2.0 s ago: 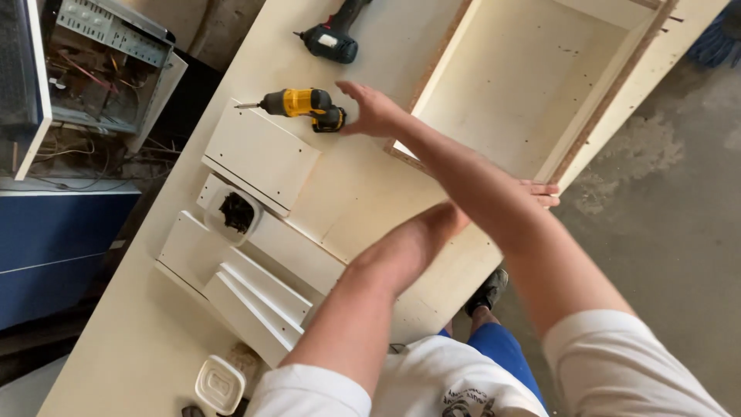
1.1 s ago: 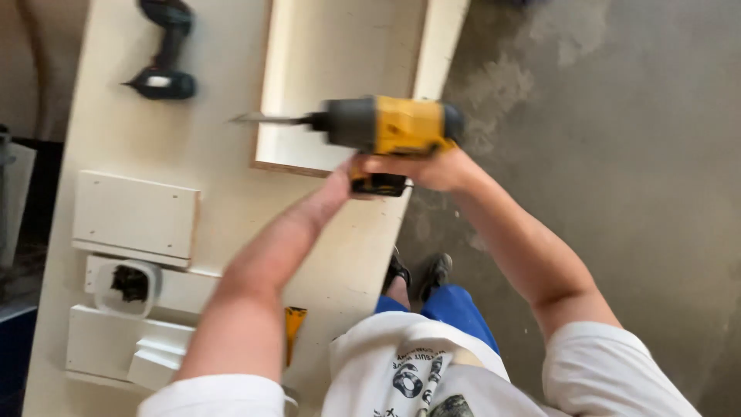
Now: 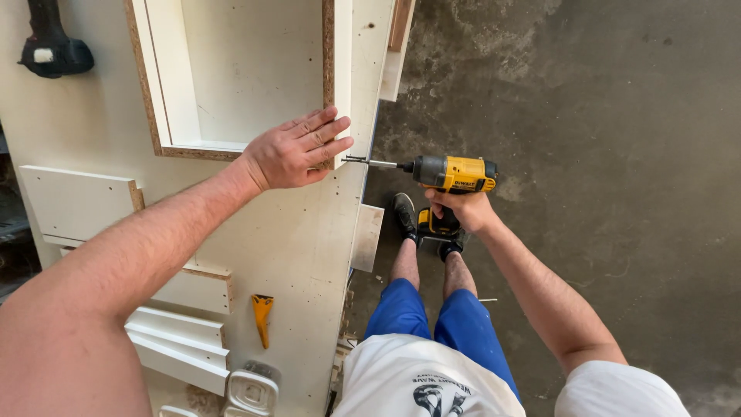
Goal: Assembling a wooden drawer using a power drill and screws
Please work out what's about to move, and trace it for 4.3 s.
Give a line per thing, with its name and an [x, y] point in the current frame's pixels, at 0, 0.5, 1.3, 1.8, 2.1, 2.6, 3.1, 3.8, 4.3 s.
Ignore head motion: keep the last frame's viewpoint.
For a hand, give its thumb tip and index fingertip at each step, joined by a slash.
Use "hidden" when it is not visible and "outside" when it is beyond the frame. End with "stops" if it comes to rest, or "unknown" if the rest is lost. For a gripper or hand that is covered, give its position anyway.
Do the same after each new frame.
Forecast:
yellow and black cordless drill: [454, 183] [453, 179] [447, 174] [442, 170] [440, 171] [438, 170] [436, 171] [416, 243] [463, 193]
right hand: [425, 191]/[441, 215] [425, 190]/[442, 209] [419, 184]/[433, 203] [416, 183]/[431, 199] [417, 185]/[428, 198] [411, 184]/[426, 201] [410, 182]/[425, 199] [419, 237]/[422, 238] [434, 200]/[448, 226]

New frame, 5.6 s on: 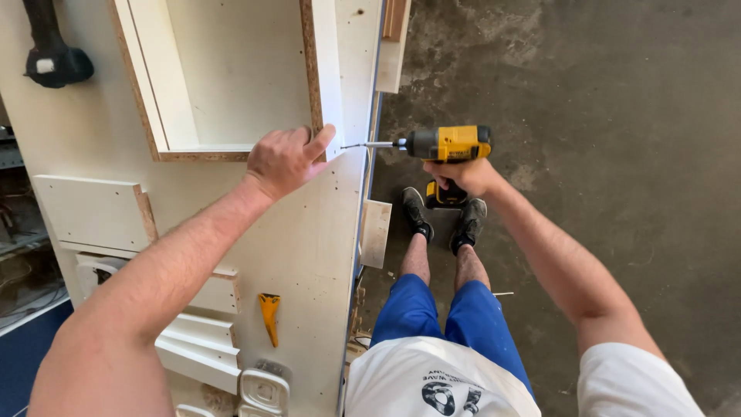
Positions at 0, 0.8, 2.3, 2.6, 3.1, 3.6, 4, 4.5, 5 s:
yellow and black cordless drill: [450, 152] [439, 145] [437, 213] [464, 153] outside outside outside outside outside
left hand: [329, 153]/[331, 128] [324, 158]/[329, 130] [333, 156]/[328, 126] [310, 99]/[295, 57] outside outside outside outside outside
right hand: [423, 167]/[442, 184] [412, 163]/[434, 178] [421, 223]/[432, 206] [437, 163]/[448, 157] outside outside outside outside outside

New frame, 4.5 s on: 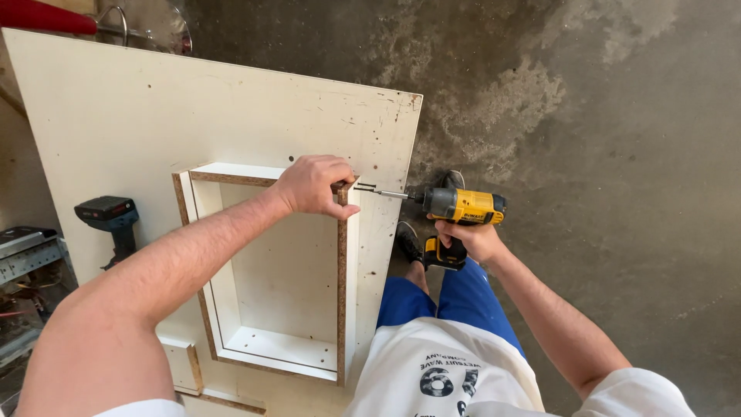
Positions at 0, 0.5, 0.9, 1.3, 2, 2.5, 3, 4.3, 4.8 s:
yellow and black cordless drill: [463, 213] [460, 206] [461, 203] [454, 204] [454, 200] [454, 200] [455, 202] [443, 198] [434, 248]
left hand: [357, 212]/[345, 186] [358, 214]/[345, 183] [357, 213]/[342, 183] [358, 213]/[343, 185] [354, 230]/[347, 178] [352, 227]/[338, 185] [354, 224]/[338, 186] [353, 228]/[341, 184] [349, 231]/[343, 184]
right hand: [433, 222]/[447, 243] [436, 217]/[441, 228] [433, 214]/[449, 234] [428, 215]/[442, 232] [427, 213]/[443, 234] [427, 209]/[443, 232] [429, 212]/[436, 228] [419, 210]/[433, 229] [422, 250]/[418, 224]

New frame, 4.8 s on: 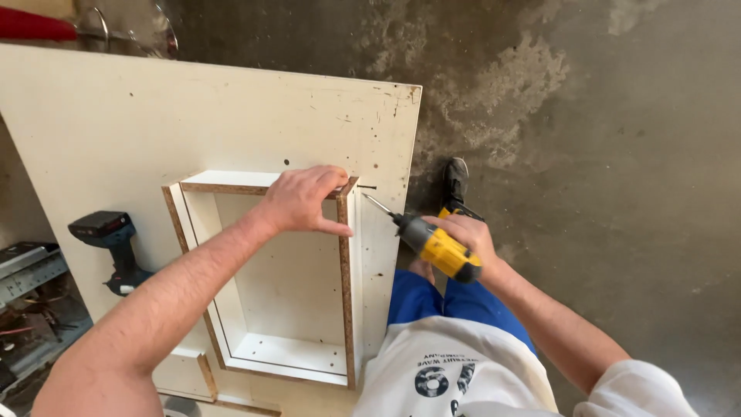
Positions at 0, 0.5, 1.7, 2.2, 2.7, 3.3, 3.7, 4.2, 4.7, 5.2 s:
yellow and black cordless drill: [440, 247] [467, 216] [458, 194] [445, 196] [447, 199] [442, 228] [444, 222] [445, 205] [444, 195] [433, 280]
left hand: [351, 236]/[341, 185] [335, 185]/[341, 186] stops
right hand: [428, 249]/[422, 222] [437, 222]/[453, 247] [432, 208]/[453, 224] [420, 205]/[439, 226] [418, 210]/[438, 229] [412, 238]/[425, 247] [413, 231]/[428, 253] [418, 216]/[439, 237] [420, 209]/[437, 226] [417, 290]/[420, 265]

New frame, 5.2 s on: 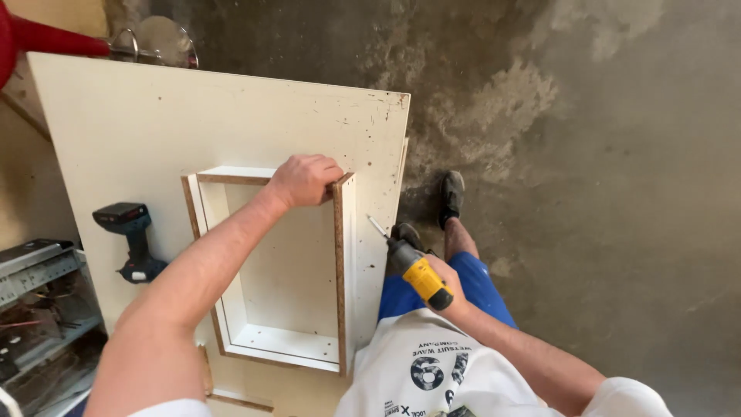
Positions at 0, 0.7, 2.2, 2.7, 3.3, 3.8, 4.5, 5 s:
yellow and black cordless drill: [420, 275] [410, 310] [139, 337] [154, 328] [154, 333] [153, 341] [151, 352] [151, 352]
white wooden drawer frame: [274, 266] [274, 266] [274, 266] [274, 266] [274, 266] [283, 271] [279, 273] [178, 354]
left hand: [335, 181]/[334, 184] [336, 363]/[347, 339] [98, 359]/[111, 345] [110, 346]/[128, 328] [110, 358]/[142, 337] [123, 363]/[147, 354] [218, 307]/[217, 308] outside
right hand: [405, 283]/[409, 261] [398, 338]/[394, 314] [394, 409]/[399, 416] [390, 392]/[396, 393] [351, 308]/[378, 280] [329, 269]/[351, 248] [334, 265]/[350, 254] [232, 310]/[256, 301]

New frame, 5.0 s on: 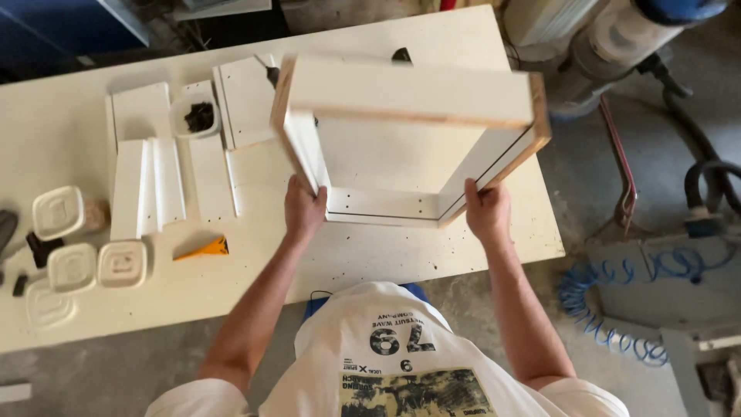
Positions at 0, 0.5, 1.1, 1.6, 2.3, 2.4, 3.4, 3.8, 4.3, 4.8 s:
white wooden drawer frame: [403, 145] [390, 168] [398, 165] [422, 153] hidden hidden hidden hidden hidden hidden
left hand: [324, 190]/[310, 178] [324, 212]/[313, 205] [330, 215]/[312, 213] [274, 286]/[263, 304] outside outside outside outside outside outside
right hand: [467, 182]/[475, 195] [449, 184]/[459, 203] [451, 186]/[457, 198] [368, 290]/[366, 288] [96, 395]/[107, 392] [46, 408]/[63, 406] outside outside outside outside

